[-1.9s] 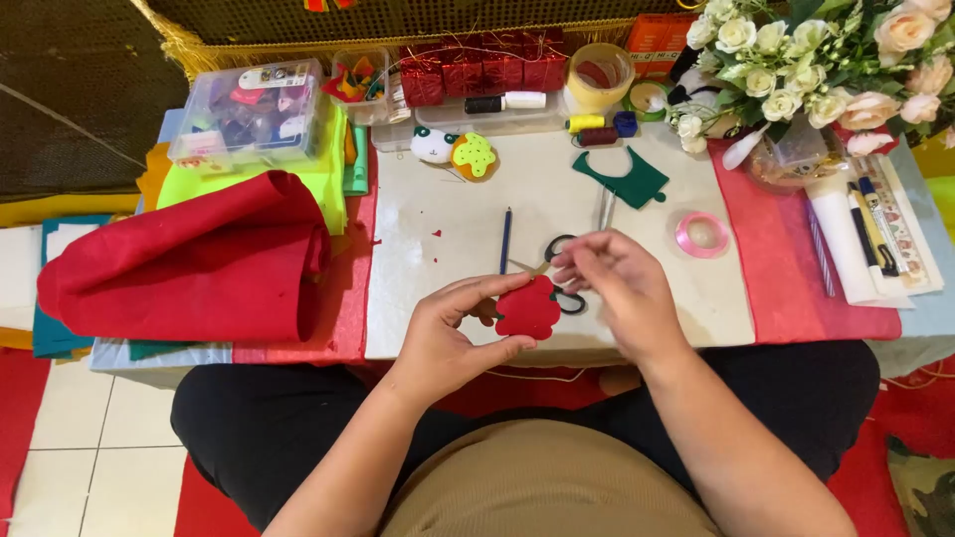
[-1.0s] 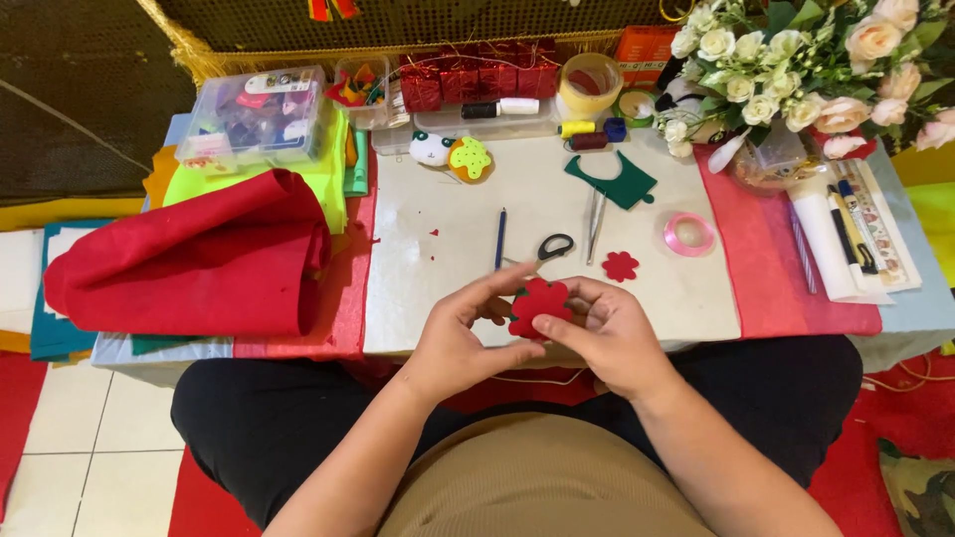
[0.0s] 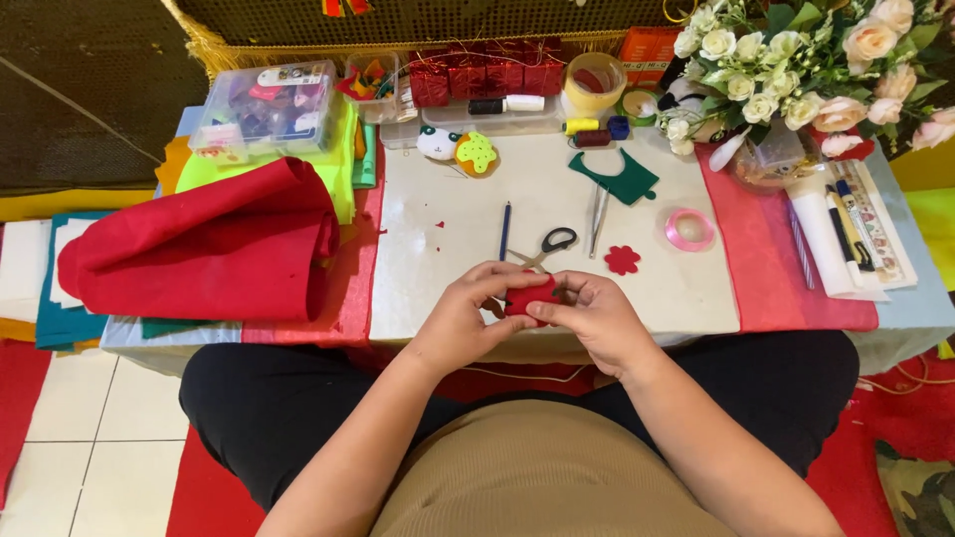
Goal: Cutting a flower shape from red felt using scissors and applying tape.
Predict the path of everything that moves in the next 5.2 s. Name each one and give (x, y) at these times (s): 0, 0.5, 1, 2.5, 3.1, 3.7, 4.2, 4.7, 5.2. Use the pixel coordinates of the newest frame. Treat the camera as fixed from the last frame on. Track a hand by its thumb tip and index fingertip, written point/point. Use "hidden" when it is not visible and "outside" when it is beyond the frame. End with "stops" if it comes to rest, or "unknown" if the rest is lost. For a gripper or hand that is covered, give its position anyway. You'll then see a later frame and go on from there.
larger red felt flower: (530, 300) (435, 271) hidden (439, 272) (432, 270) (435, 270) (464, 283) (455, 266) (386, 248)
smaller red felt flower: (622, 260) (622, 260) (622, 260) (622, 260) (622, 260) (622, 260) (552, 263) (514, 280) (455, 252)
green felt circle: hidden hidden hidden hidden hidden (418, 273) (426, 270) (435, 267) (445, 264)
left hand: (536, 321)/(543, 272) (451, 304)/(413, 234) (454, 280)/(456, 262) (441, 266)/(442, 242) (451, 283)/(415, 232) (451, 287)/(419, 235) (473, 302)/(463, 259) (453, 275)/(446, 257) (391, 254)/(359, 222)
right hand: (523, 308)/(527, 289) (560, 297)/(557, 273) (583, 292)/(580, 269) (802, 304)/(809, 304) (775, 293)/(782, 295) (616, 262)/(630, 245) (563, 265)/(579, 245) (525, 288)/(534, 269) (470, 254)/(480, 234)

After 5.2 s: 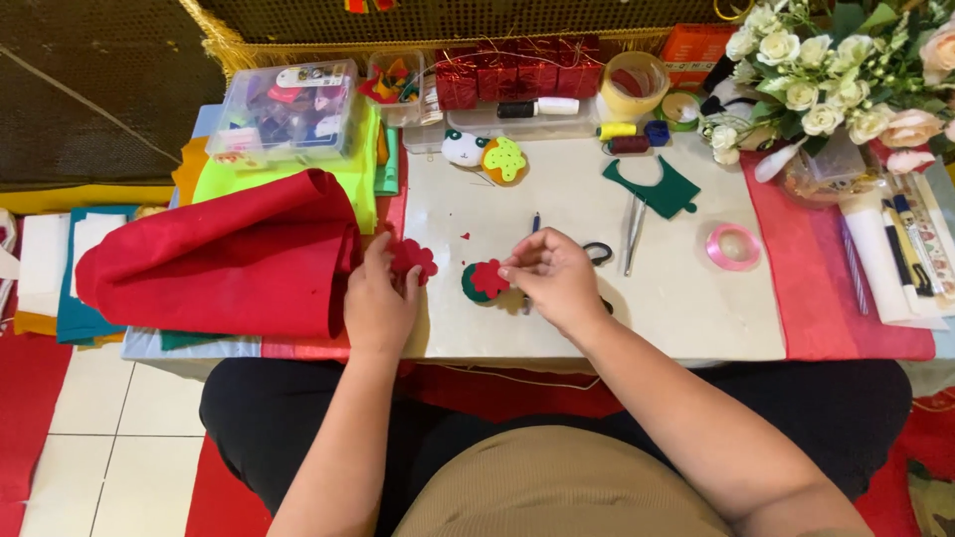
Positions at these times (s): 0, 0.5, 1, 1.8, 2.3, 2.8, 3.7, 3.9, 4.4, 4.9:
smaller red felt flower: (489, 277) (479, 284) (498, 293) (547, 313) (555, 327) (554, 332) (551, 335) (553, 338) (553, 336) (516, 300)
green felt circle: (475, 283) (480, 271) (494, 277) (544, 300) (558, 318) (551, 321) (556, 319) (555, 323) (554, 318) (524, 292)
black-handled scissors: (598, 260) (598, 260) (598, 260) (598, 260) (598, 260) (598, 260) (598, 260) (598, 260) (598, 260) (585, 282)
left hand: (417, 269)/(384, 236) (482, 295)/(483, 270) (495, 293)/(489, 265) (527, 315)/(544, 303) (564, 360)/(553, 291) (565, 371)/(542, 288) (563, 359)/(556, 308) (570, 364)/(562, 308) (545, 336)/(546, 286) (522, 320)/(509, 274)
right hand: (502, 274)/(513, 252) (495, 281)/(501, 262) (503, 294)/(524, 260) (544, 330)/(560, 288) (570, 334)/(578, 296) (567, 334)/(583, 324) (566, 324)/(591, 303) (565, 317)/(587, 301) (563, 325)/(590, 300) (580, 313)/(581, 295)

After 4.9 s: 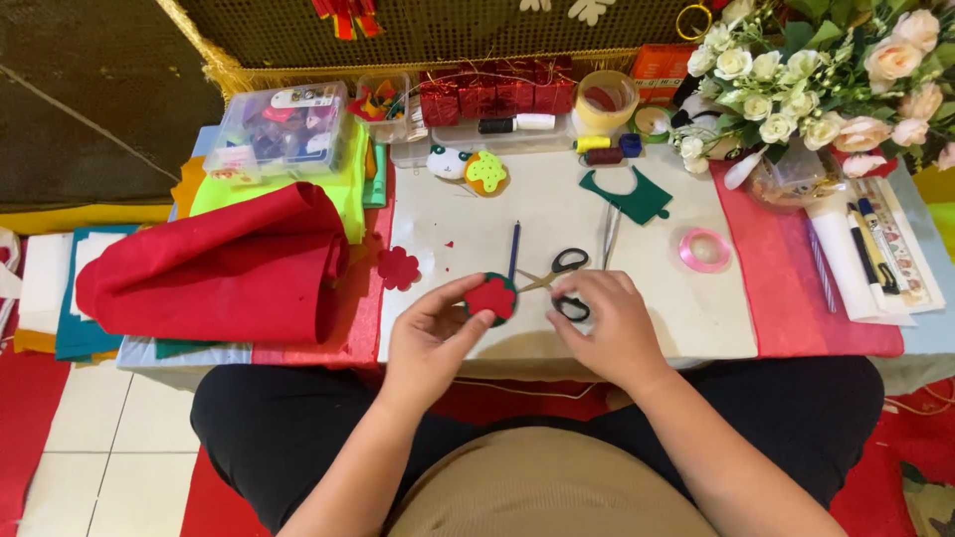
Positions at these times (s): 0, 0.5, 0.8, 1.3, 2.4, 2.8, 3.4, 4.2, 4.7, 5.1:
smaller red felt flower: (489, 300) (468, 289) (469, 291) (502, 284) (507, 282) (504, 275) (501, 286) stops
green felt circle: (495, 291) (473, 285) (473, 284) (503, 285) (511, 283) (507, 277) (509, 289) stops
black-handled scissors: (555, 282) (583, 246) stops
blue pencil: (513, 252) (513, 252) (529, 226) (537, 240) stops
wide white tape roll: hidden hidden hidden hidden (594, 101) (617, 102) (611, 250) (576, 347) (567, 374) (552, 380)
left hand: (495, 318)/(483, 275) (471, 305)/(458, 273) (477, 307)/(462, 275) (503, 295)/(495, 263) (504, 308)/(509, 281) (496, 295)/(503, 272) (544, 324)/(509, 243) (552, 390)/(531, 287) (478, 338)/(585, 335) (465, 325)/(561, 325)
right hand: (555, 313)/(555, 296) (513, 327)/(510, 313) (524, 295)/(519, 267) (589, 199)/(598, 180) (616, 124)/(605, 99) (648, 115)/(641, 111) (669, 273)/(626, 282) (639, 343)/(597, 301) (610, 470)/(611, 358) (601, 441)/(619, 359)

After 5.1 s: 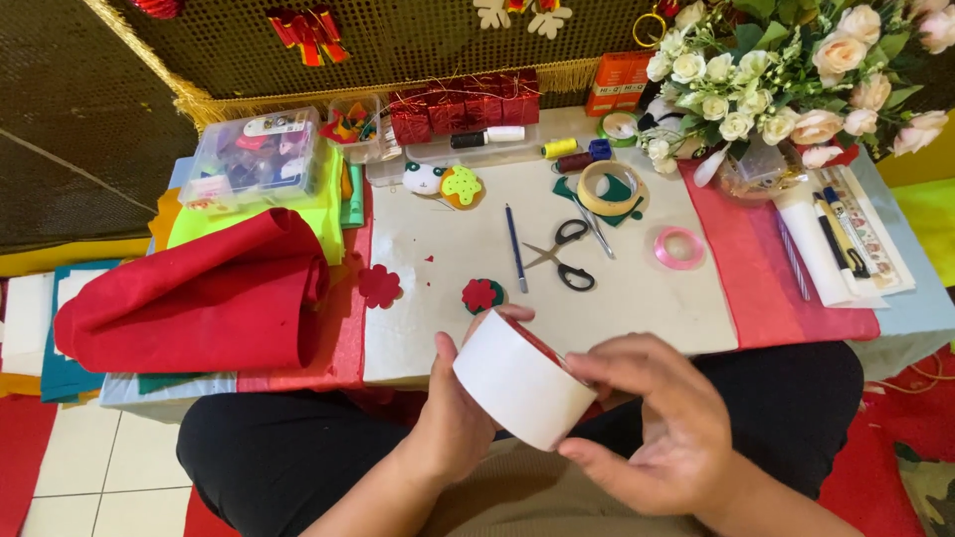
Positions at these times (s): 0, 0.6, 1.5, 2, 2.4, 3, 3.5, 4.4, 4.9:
black-handled scissors: (558, 255) (559, 254) (617, 373) (566, 404) (561, 412) (603, 429) (640, 444) hidden hidden
wide white tape roll: (524, 380) (498, 399) (512, 403) (504, 399) (501, 400) (510, 398) (511, 391) (520, 384) (526, 390)
left hand: (437, 333)/(534, 326) (426, 326)/(532, 369) (449, 354)/(507, 365) (440, 378)/(496, 361) (443, 374)/(495, 358) (459, 372)/(502, 361) (457, 365)/(497, 357) (468, 346)/(504, 356) (475, 347)/(512, 359)
right hand: (571, 436)/(585, 354) (564, 278)/(581, 248) (617, 361)/(642, 355) (589, 413)/(565, 381) (577, 421)/(560, 388) (558, 436)/(559, 378) (560, 438)/(580, 393) (578, 393)/(564, 368) (570, 412)/(558, 389)

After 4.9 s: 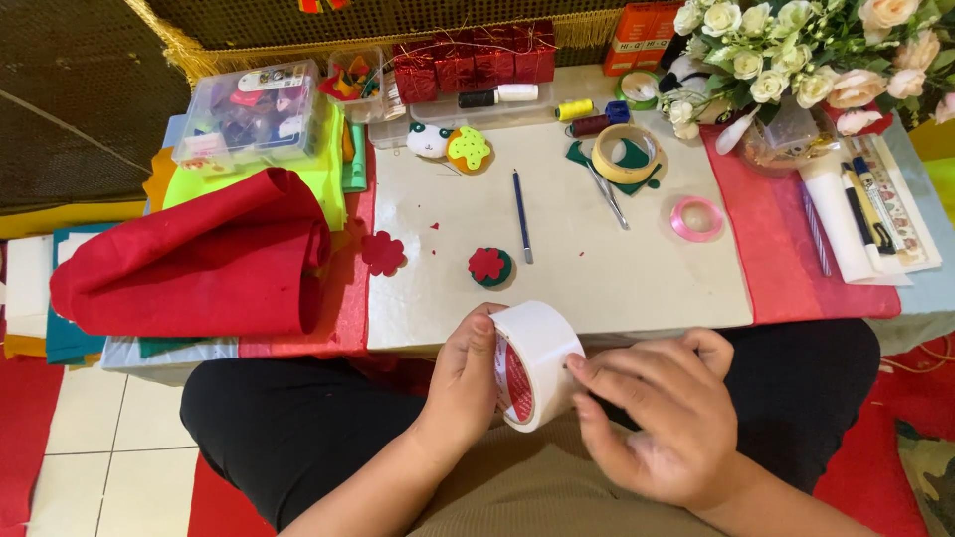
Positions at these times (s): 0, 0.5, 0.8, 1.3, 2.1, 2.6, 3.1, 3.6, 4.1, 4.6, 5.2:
smaller red felt flower: (485, 264) (485, 264) (485, 264) (485, 264) (488, 240) (531, 230) (598, 300) (583, 299) (567, 264) (595, 256) (595, 256)
black-handled scissors: hidden hidden hidden (594, 288) (579, 242) (579, 242) (579, 242) (579, 242) (579, 242) (588, 245) (616, 320)
wide white tape roll: (534, 365) (547, 394) (539, 419) (509, 414) (502, 402) (501, 402) (507, 395) (518, 394) (466, 326) (497, 382) (517, 415)
left hand: (481, 320)/(519, 333) (513, 339)/(556, 383) (555, 452)/(555, 366) (504, 408)/(518, 370) (499, 394)/(510, 353) (495, 399)/(501, 353) (492, 384)/(504, 349) (508, 402)/(516, 364) (455, 332)/(451, 287) (483, 368)/(495, 323) (510, 393)/(527, 347)
right hand: (581, 391)/(569, 366) (576, 383)/(583, 382) (561, 381)/(576, 385) (549, 282)/(547, 297) (496, 256)/(491, 219) (523, 248)/(535, 231) (613, 319)/(612, 311) (599, 319)/(581, 305) (577, 273)/(590, 281) (603, 266)/(615, 253) (636, 378)/(622, 310)

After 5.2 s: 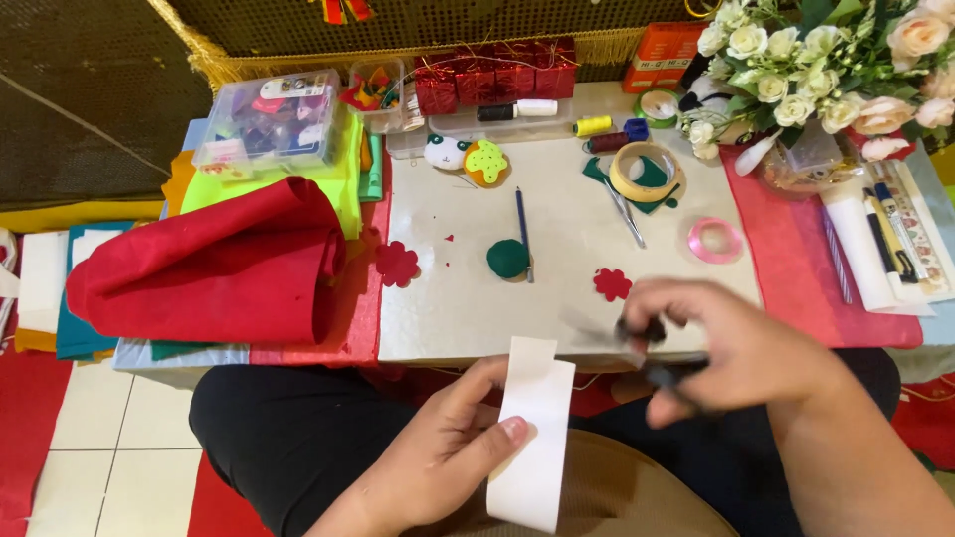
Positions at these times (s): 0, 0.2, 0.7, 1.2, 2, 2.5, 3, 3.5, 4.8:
black-handled scissors: (639, 358) (619, 374) (614, 377) (609, 379) (626, 356) (676, 206) (666, 220) (688, 223) (683, 154)
beige masking tape roll: (643, 172) (643, 172) (643, 172) (643, 172) (643, 172) (643, 172) (643, 172) (660, 202) (636, 157)
wide white tape roll: (530, 445) (534, 453) (537, 455) (536, 458) (530, 462) (503, 430) (498, 431) (501, 439) (459, 408)
small white tape piece: hidden hidden hidden hidden (563, 334) (662, 179) (649, 193) hidden hidden
left hand: (524, 422)/(541, 374) (530, 429)/(549, 383) (532, 430)/(552, 386) (532, 432)/(551, 393) (526, 434)/(548, 397) (480, 387)/(499, 354) (475, 387)/(492, 353) (480, 392)/(501, 363) (430, 373)/(444, 344)
right hand: (650, 408)/(638, 338) (637, 441)/(646, 365) (629, 440)/(639, 380) (618, 431)/(640, 384) (631, 400)/(661, 365) (662, 227)/(681, 245) (666, 206)/(660, 242) (699, 207)/(679, 250) (677, 195)/(689, 143)

